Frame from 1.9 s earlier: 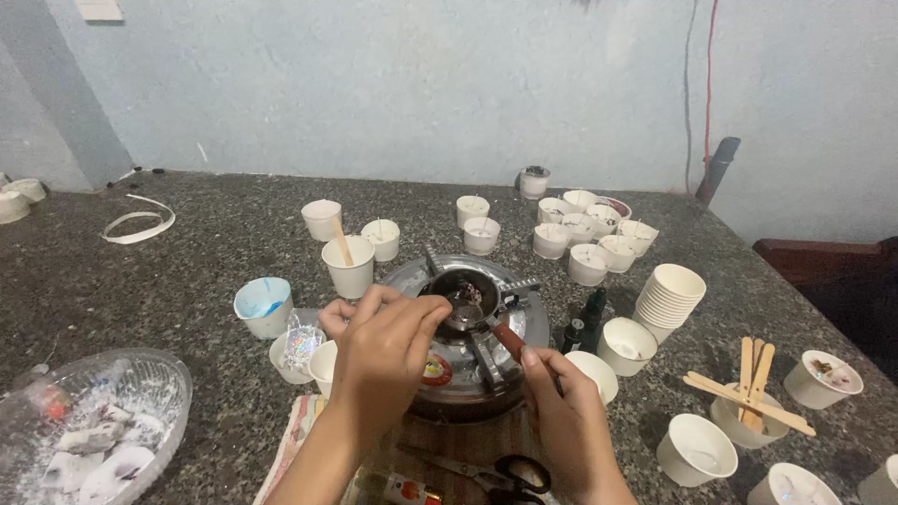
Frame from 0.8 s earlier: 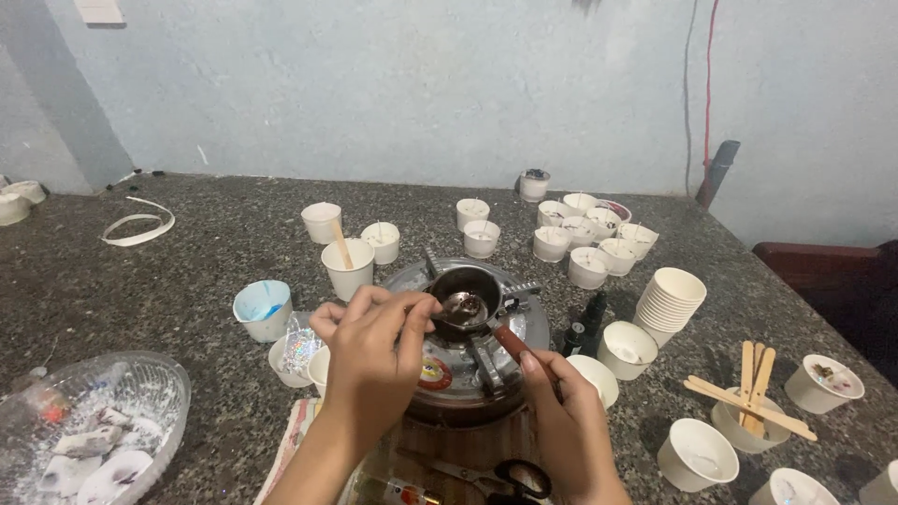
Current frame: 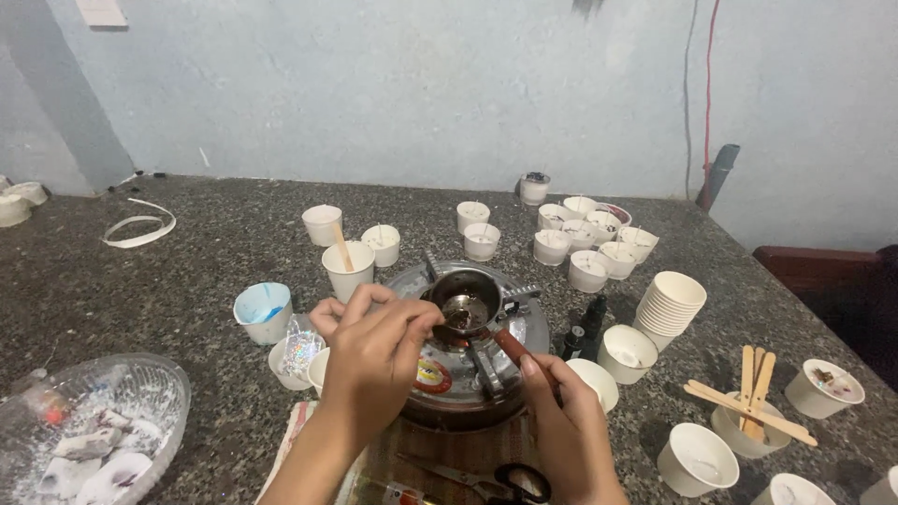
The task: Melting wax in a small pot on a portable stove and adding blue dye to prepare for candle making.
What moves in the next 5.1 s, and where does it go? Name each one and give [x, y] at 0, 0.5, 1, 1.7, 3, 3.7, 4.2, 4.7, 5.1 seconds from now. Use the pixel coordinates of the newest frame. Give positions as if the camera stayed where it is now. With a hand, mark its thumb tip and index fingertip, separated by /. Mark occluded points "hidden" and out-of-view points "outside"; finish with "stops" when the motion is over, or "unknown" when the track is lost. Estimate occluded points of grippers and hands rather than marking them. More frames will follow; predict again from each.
right hand: [527, 362]/[506, 366] [524, 365]/[502, 350] [532, 360]/[510, 360] [529, 363]/[510, 362] [530, 361]/[509, 368] [527, 364]/[509, 367] [527, 365]/[506, 352] [526, 367]/[510, 364] [528, 366]/[507, 348]

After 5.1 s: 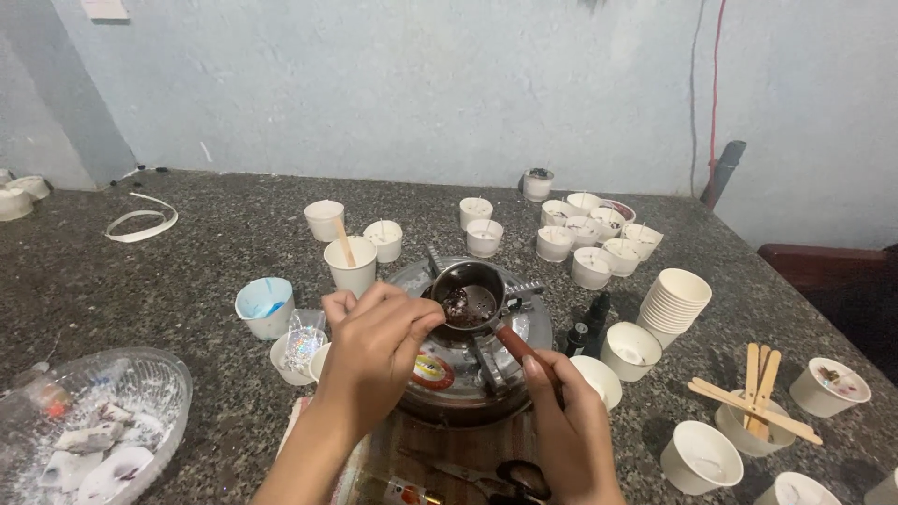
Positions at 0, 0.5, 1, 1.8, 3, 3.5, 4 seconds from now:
metal spoon: [450, 307] [454, 309] [456, 316] [432, 307] [465, 308] [452, 298] [440, 294]
left hand: [436, 316]/[441, 327] [437, 316]/[449, 328] [440, 318]/[448, 332] [399, 289]/[421, 308] [443, 311]/[461, 318] [427, 307]/[446, 307] [412, 297]/[428, 300]
right hand: [530, 361]/[508, 343] [531, 360]/[515, 358] [526, 363]/[514, 359] [524, 365]/[512, 362] [526, 362]/[513, 354] stops

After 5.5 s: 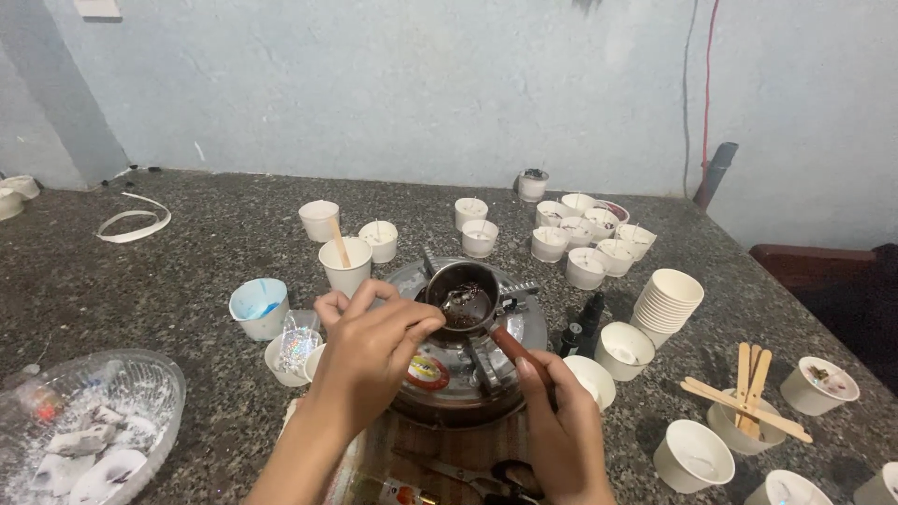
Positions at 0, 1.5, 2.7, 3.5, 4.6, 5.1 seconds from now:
metal spoon: [450, 307] [461, 306] [433, 306] [420, 308] [447, 302] [430, 307]
left hand: [432, 321]/[442, 326] [442, 317]/[454, 330] [396, 286]/[424, 305] [375, 279]/[407, 300] [429, 306]/[444, 313] [393, 287]/[419, 306]

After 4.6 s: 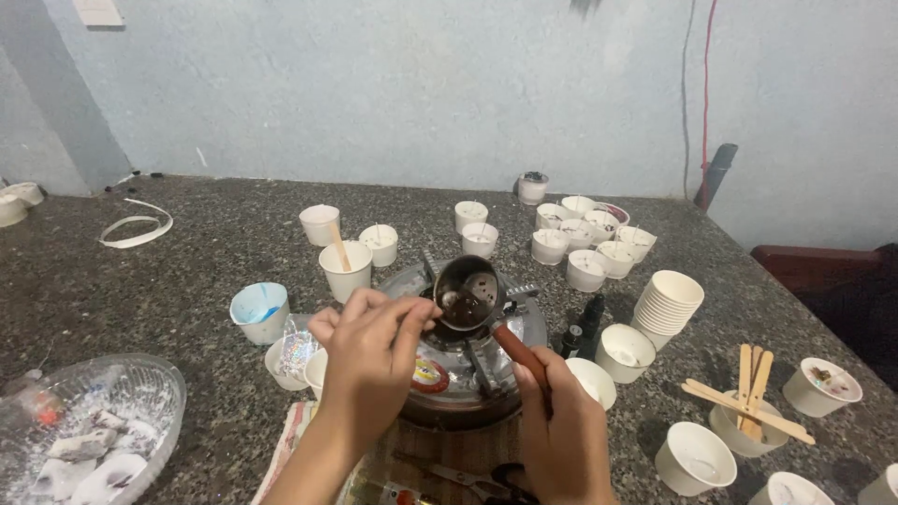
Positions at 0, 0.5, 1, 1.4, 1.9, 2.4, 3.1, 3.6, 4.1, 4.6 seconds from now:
metal spoon: [445, 304] [428, 310] [434, 302] [424, 287] [456, 310] [446, 299] [429, 293] [438, 282] [447, 321] [438, 293]
left hand: [426, 308]/[442, 316] [391, 289]/[417, 309] [370, 285]/[404, 298] [365, 281]/[399, 288] [430, 313]/[452, 319] [426, 315]/[444, 322] [368, 283]/[405, 294] [382, 287]/[415, 287] [425, 309]/[442, 327] [410, 301]/[427, 286]

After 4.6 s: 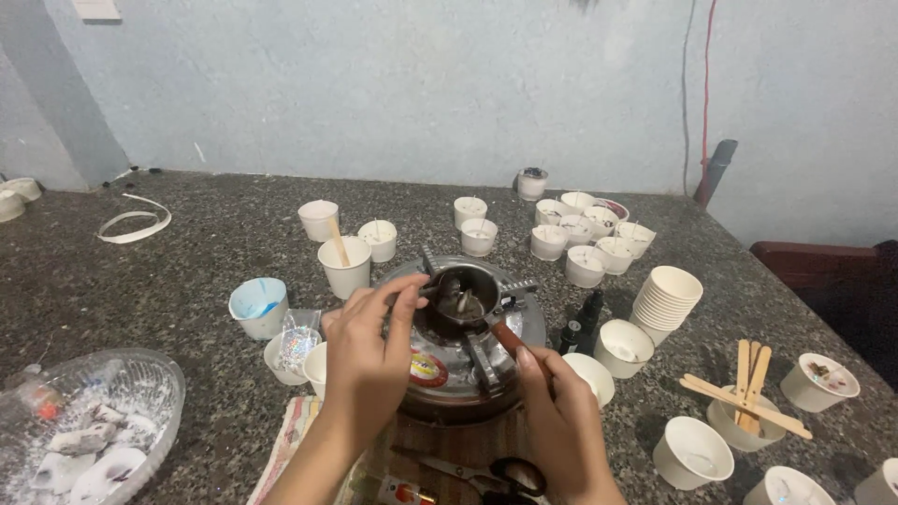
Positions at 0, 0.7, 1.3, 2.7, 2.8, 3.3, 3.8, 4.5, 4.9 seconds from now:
metal spoon: [439, 289] [447, 294] [441, 301] [456, 301] [453, 296] [447, 297] [441, 284] [447, 303] [449, 300]
left hand: [411, 297]/[428, 281] [422, 303]/[441, 305] [417, 302]/[432, 305] [428, 310]/[449, 302] [424, 307]/[447, 303] [424, 310]/[440, 305] [419, 303]/[435, 299] [431, 318]/[439, 309] [429, 315]/[442, 309]
right hand: [524, 354]/[503, 356] [528, 354]/[511, 333] stops

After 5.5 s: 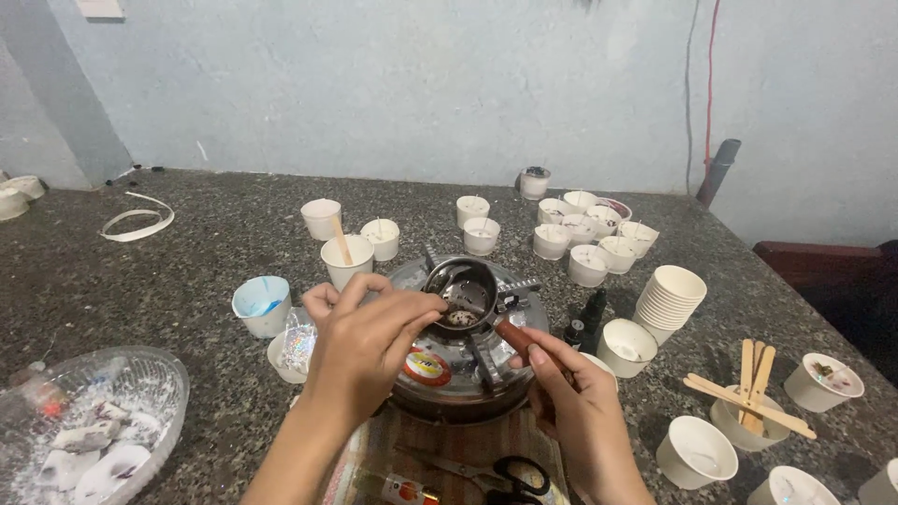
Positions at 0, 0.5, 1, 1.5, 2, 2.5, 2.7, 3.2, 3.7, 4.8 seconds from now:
small metal pot with wooden handle: [462, 295] [463, 296] [464, 294] [465, 296] [462, 296] [467, 298] [467, 296] [462, 297] [465, 296] [637, 330]
metal spoon: [453, 304] [456, 307] [456, 304] [455, 304] [439, 310] [446, 285] [445, 297] [433, 305] [435, 300] hidden
left hand: [434, 312]/[442, 310] [437, 319]/[447, 318] [427, 306]/[446, 316] [433, 309]/[445, 308] [419, 300]/[434, 316] [425, 300]/[440, 290] [429, 306]/[438, 311] [394, 284]/[421, 307] [410, 286]/[428, 293] [351, 274]/[345, 241]
right hand: [534, 352]/[517, 328] [533, 350]/[514, 330] [534, 353]/[518, 329] [530, 354]/[519, 329] [527, 356]/[517, 333] [533, 349]/[512, 328] [531, 350]/[512, 329] [531, 348]/[512, 332] [536, 347]/[518, 330] [724, 377]/[695, 359]

